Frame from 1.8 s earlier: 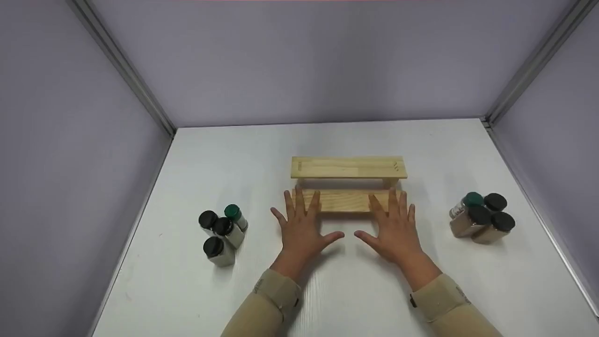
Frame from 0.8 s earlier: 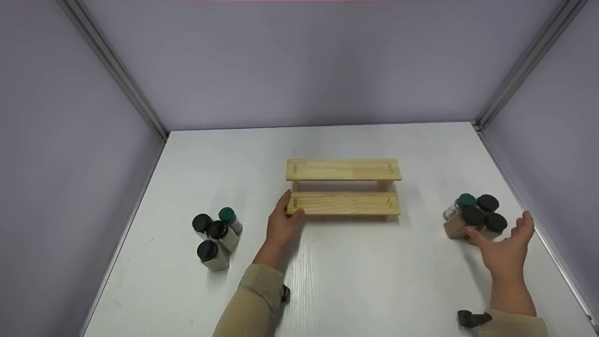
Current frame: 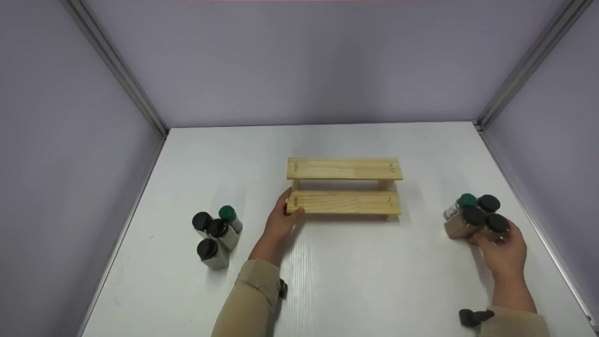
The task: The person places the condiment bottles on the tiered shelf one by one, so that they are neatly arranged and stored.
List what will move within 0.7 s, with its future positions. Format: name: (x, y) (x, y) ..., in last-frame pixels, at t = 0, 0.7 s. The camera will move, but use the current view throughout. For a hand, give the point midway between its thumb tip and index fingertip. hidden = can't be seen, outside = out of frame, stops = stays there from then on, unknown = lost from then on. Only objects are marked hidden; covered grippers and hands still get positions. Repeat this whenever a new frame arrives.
black-capped jar of tan spice: (490, 228) (516, 215)
right hand: (484, 227) (511, 210)

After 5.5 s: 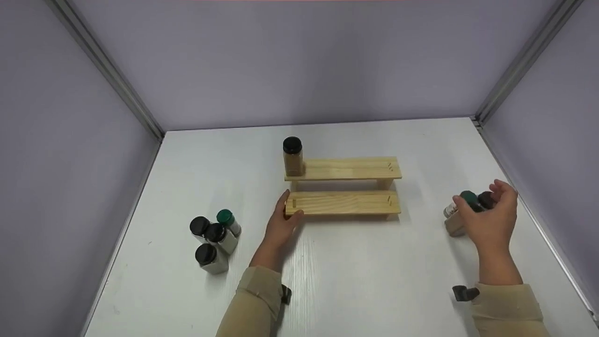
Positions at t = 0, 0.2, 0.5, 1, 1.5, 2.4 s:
right hand: (475, 189) (474, 198) (472, 207) (467, 214) (461, 218) (453, 221)

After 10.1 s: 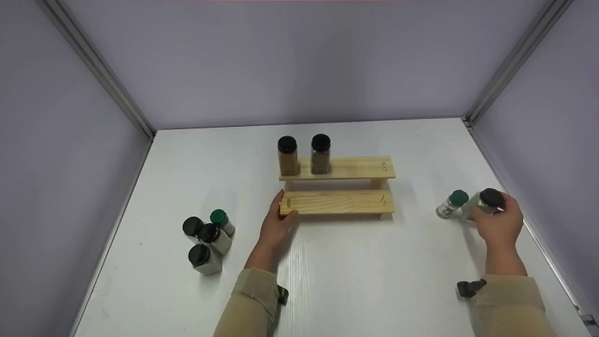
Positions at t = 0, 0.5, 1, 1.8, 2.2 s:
black-capped jar of pale green spice: (482, 204) (493, 198) (492, 187) (465, 168) (448, 158)
right hand: (486, 202) (495, 193) (493, 183) (469, 162) (450, 151)

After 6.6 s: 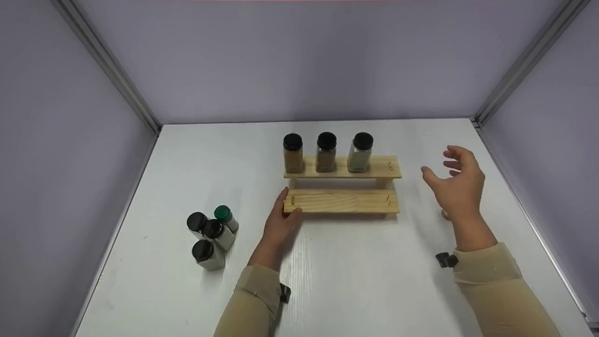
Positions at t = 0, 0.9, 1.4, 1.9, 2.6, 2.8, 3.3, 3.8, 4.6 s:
small green-capped bottle: (446, 214) (446, 214) (446, 214) (458, 205) (456, 206) (455, 205) (452, 198) (445, 182) (419, 152)
right hand: (435, 157) (467, 191) (468, 197) (461, 203) (460, 202) (459, 201) (455, 194) (447, 178) (419, 148)

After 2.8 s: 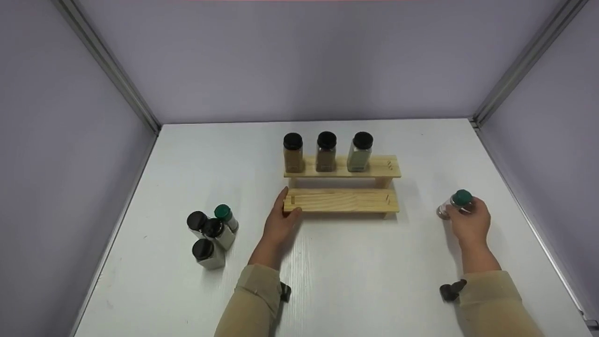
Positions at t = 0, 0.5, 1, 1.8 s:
small green-capped bottle: (454, 204) (452, 197) (445, 181) (418, 152)
right hand: (457, 201) (454, 193) (446, 178) (419, 148)

